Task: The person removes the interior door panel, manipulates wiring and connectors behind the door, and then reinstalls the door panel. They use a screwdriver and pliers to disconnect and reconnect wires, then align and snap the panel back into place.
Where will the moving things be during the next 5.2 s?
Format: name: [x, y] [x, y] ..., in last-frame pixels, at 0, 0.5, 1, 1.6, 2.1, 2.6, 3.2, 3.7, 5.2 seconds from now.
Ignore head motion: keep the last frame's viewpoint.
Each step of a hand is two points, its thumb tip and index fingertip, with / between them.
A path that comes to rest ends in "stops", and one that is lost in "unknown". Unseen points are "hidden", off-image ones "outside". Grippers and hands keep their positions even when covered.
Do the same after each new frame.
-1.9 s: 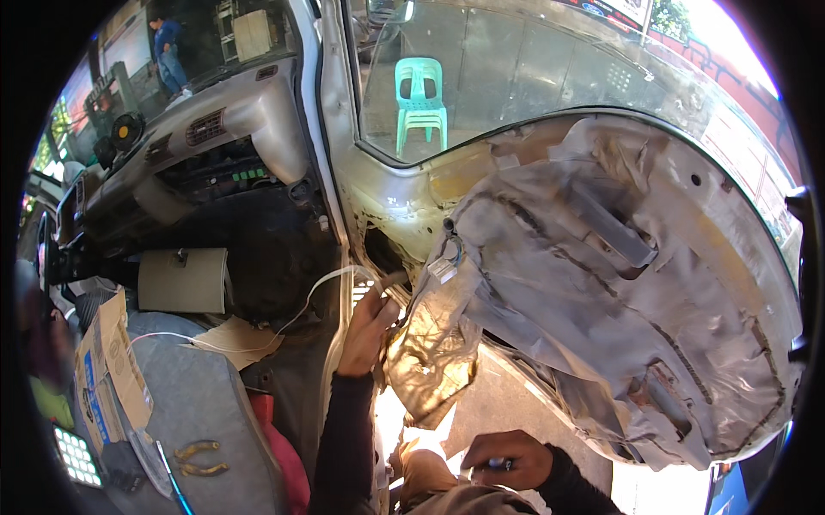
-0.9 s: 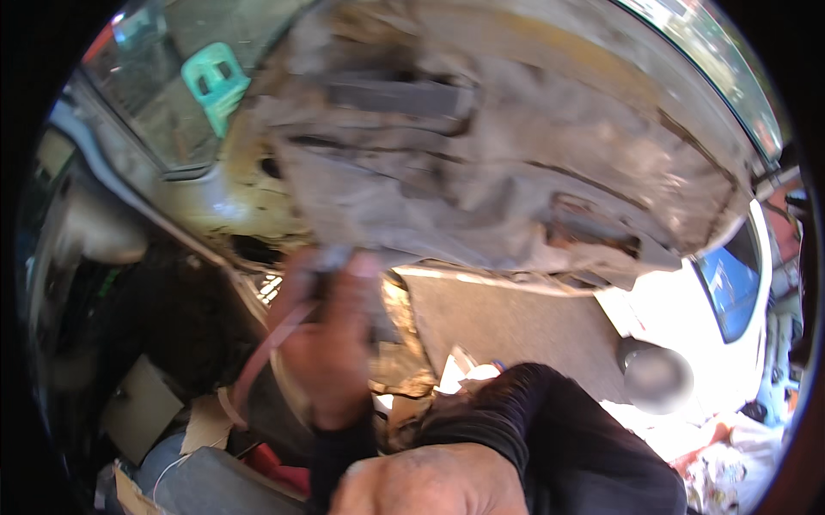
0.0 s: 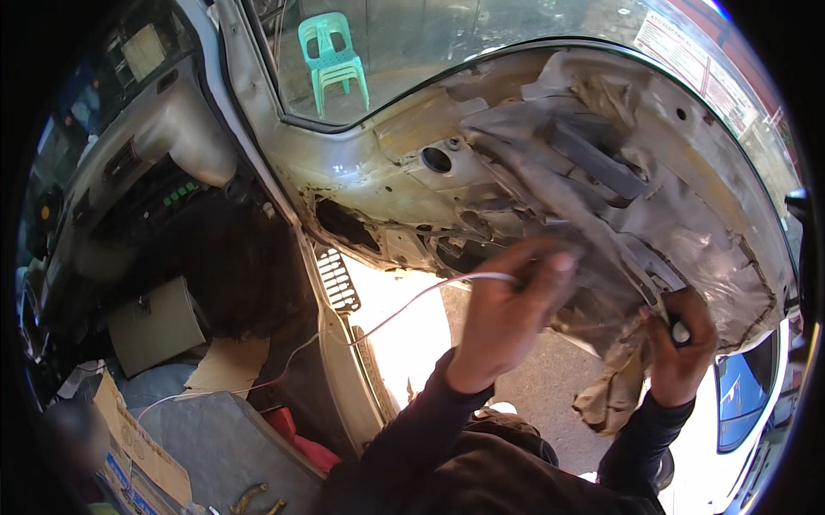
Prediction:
gray plastic door liner sheet: [612, 238] [637, 261] [632, 247] [616, 241] [608, 252] [604, 239] stops
blue-handled screwdriver: [681, 333] [750, 207] [748, 203] hidden hidden [554, 508] [451, 339] [405, 316] [397, 249]
pink and white wire: [316, 337] [281, 337] [289, 303] [284, 282] [309, 322] [297, 345] [250, 314] [253, 311] [247, 331]
left hand: [567, 262]/[571, 267] [543, 158]/[523, 123] [543, 95]/[540, 87] [529, 130]/[528, 116] [544, 154]/[529, 112] [461, 163]/[442, 146] [320, 224]/[333, 226] [331, 228]/[341, 237] [268, 278]/[284, 269]
right hand: [651, 324]/[663, 313] [718, 194]/[720, 182] [724, 181]/[707, 149] [702, 225]/[678, 191] [700, 252]/[707, 203] outside/[560, 507] [459, 358]/[472, 334] [417, 344]/[422, 321] [414, 236]/[384, 220]

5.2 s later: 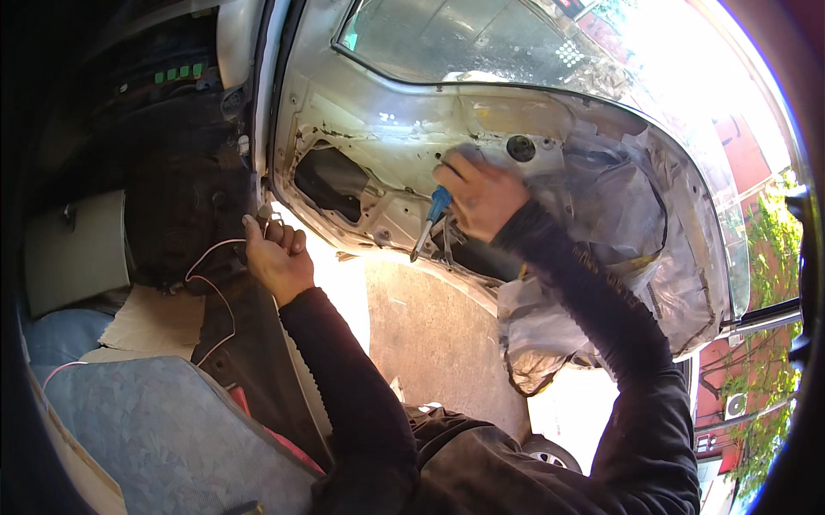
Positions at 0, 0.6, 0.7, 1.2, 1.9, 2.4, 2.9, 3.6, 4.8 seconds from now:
blue-handled screwdriver: [433, 216] [422, 251] [436, 211] [429, 206] [432, 249] [430, 252] [428, 247] [428, 274] [171, 275]
pink and white wire: [200, 278] [197, 280] [198, 280] [197, 281] [196, 282] [196, 284] [194, 285] [191, 289] [236, 349]
left hand: [244, 215]/[269, 208] [243, 221]/[266, 216] [244, 220]/[267, 215] [243, 220]/[265, 214] [242, 225]/[265, 217] [243, 227]/[265, 219] [240, 228]/[263, 221] [238, 234]/[259, 226] [342, 287]/[349, 272]
right hand: [453, 209]/[433, 184] [433, 216]/[418, 196] [445, 205]/[429, 179] [447, 206]/[432, 179] [452, 202]/[439, 182] [437, 212]/[424, 188] [439, 210]/[433, 198] [435, 220]/[424, 197] [203, 277]/[202, 271]

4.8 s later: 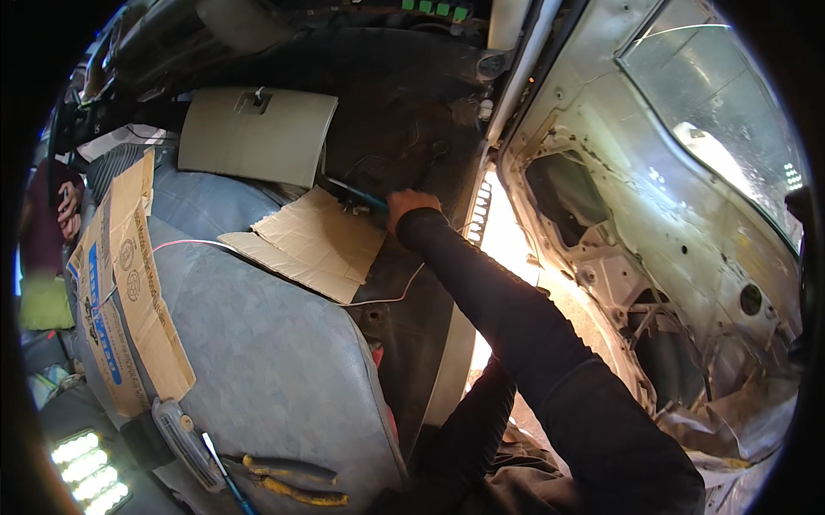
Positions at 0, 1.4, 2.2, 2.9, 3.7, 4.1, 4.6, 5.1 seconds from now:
pink and white wire: [393, 299] hidden hidden [442, 234] [479, 261] [509, 258] [495, 277] [512, 287]
thin blue wire: hidden hidden hidden [505, 368] [547, 338] [552, 370] [556, 410] [550, 424]
left hand: [525, 303]/[540, 293] [459, 372]/[437, 369] [461, 408]/[445, 400] [497, 303]/[503, 316] [514, 353]/[513, 365] [545, 363]/[546, 353] [553, 388]/[554, 390] [557, 393]/[555, 397]
right hand: [394, 215]/[395, 207] [453, 354]/[454, 347] [476, 341]/[475, 341] [522, 400]/[518, 387] [552, 365]/[558, 347] [552, 379]/[554, 375] [567, 407]/[572, 408] [580, 425]/[592, 415]

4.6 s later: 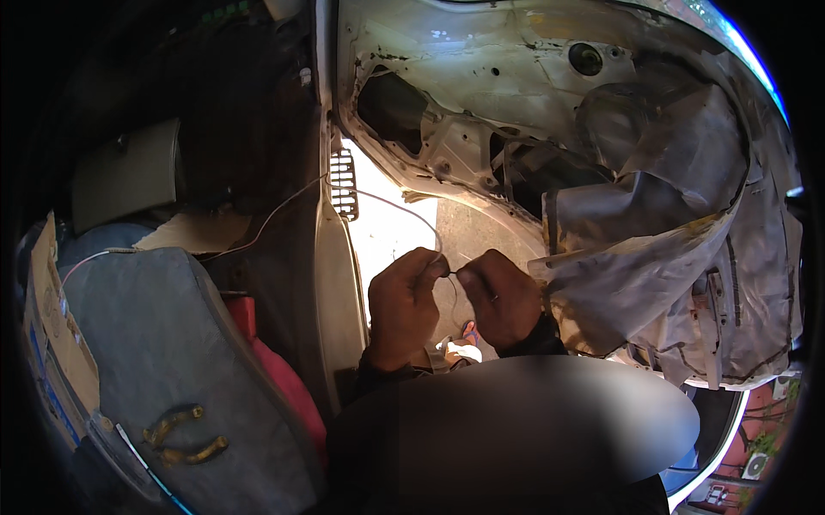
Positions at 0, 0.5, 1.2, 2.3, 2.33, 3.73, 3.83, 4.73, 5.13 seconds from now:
gray plastic door liner sheet: [677, 225] [677, 225] [677, 225] [677, 225] [677, 225] [677, 225] [677, 225] [668, 224] [675, 204]
pink and white wire: [316, 182] [333, 181] [327, 184] [325, 185] [326, 183] [317, 205] [314, 218] [331, 182] [322, 156]
thin blue wire: [454, 290] [457, 309] [467, 284] [472, 287] [470, 287] [439, 269] [456, 275] [544, 306] [553, 346]
left hand: [436, 268]/[440, 270] [443, 271]/[445, 278] [444, 272]/[446, 274] [451, 277]/[451, 273] [450, 276]/[450, 272] [495, 240]/[503, 234] [522, 268]/[531, 264] [519, 211]/[509, 196] [546, 169]/[529, 138]
right hand: [461, 279]/[469, 279] [493, 296]/[493, 272] [501, 304]/[499, 285] [485, 288]/[482, 306] [490, 281]/[483, 308] [436, 233]/[416, 220] [449, 201]/[436, 184] [554, 233]/[559, 224] [546, 265]/[547, 253]

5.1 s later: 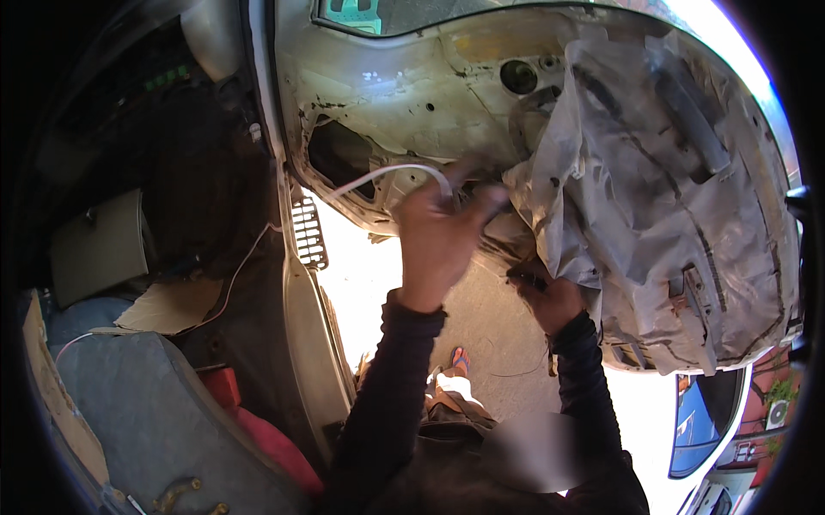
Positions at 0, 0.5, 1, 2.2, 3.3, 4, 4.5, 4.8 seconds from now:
gray plastic door liner sheet: [638, 206] [655, 207] [686, 218] [697, 232] [694, 233] [692, 228] [695, 230] [687, 223]
pink and white wire: [269, 227] [284, 280] [297, 232] [397, 231] [444, 234] [443, 233] [434, 244] [412, 247]
thin blue wire: [535, 370] [572, 413] [564, 352] [566, 339] [616, 228] [617, 228] [620, 225] [627, 222]
white electrical connector: [562, 163] [573, 170] [584, 176] [622, 175] [633, 181] [636, 185] [637, 182] [632, 179]
left hand: [495, 201]/[473, 171] [532, 199]/[532, 188] [547, 149]/[547, 159] [590, 136]/[593, 137] [603, 148]/[603, 149] [617, 156]/[608, 162] [610, 150]/[608, 166] [604, 154]/[606, 160]
right hand: [514, 291]/[514, 279] [563, 338]/[569, 317] [587, 250]/[600, 238] [600, 207]/[627, 212] [596, 195]/[623, 201] [597, 193]/[624, 195] [605, 201]/[627, 196] [609, 195]/[632, 190]

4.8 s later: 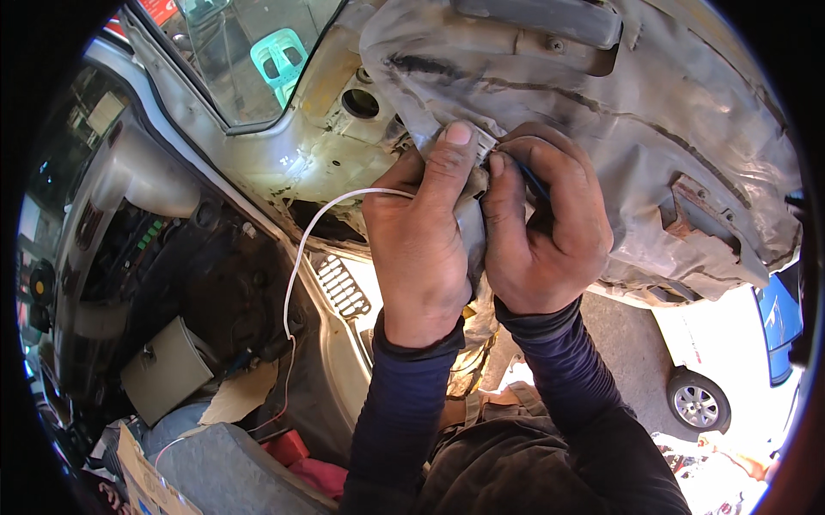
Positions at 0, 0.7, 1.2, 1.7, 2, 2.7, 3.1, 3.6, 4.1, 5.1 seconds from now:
gray plastic door liner sheet: [606, 142] [585, 162] [596, 218] [616, 196] [575, 175] [575, 175] [575, 175] [575, 175] [583, 146] [608, 131]
pink and white wire: [291, 339] [287, 342] [288, 347] [290, 351] [261, 363] [258, 432] [263, 431] [247, 380] [309, 348] [262, 337]
thin blue wire: [534, 183] [524, 285] [512, 277] [512, 247] [542, 254] [510, 220] [508, 222] [509, 241] [610, 208] [593, 238]
white electrical connector: [483, 144] [461, 161] [477, 168] [479, 165] [419, 179] stops
left hand: [451, 132]/[473, 128] [433, 135]/[447, 133] [445, 130]/[457, 134] [452, 133]/[454, 131] [304, 202]/[335, 178] [324, 258]/[360, 249] [342, 256]/[368, 247] [283, 254]/[306, 249] [484, 287]/[492, 270] [390, 268]/[396, 246]
right hand: [499, 164]/[515, 144] [538, 263]/[580, 197] [437, 387]/[435, 361] [421, 357]/[420, 348] [481, 371]/[476, 363] [473, 318]/[480, 304] [463, 322]/[470, 316] [447, 361]/[445, 347] [412, 269]/[405, 258] [466, 230]/[464, 222]

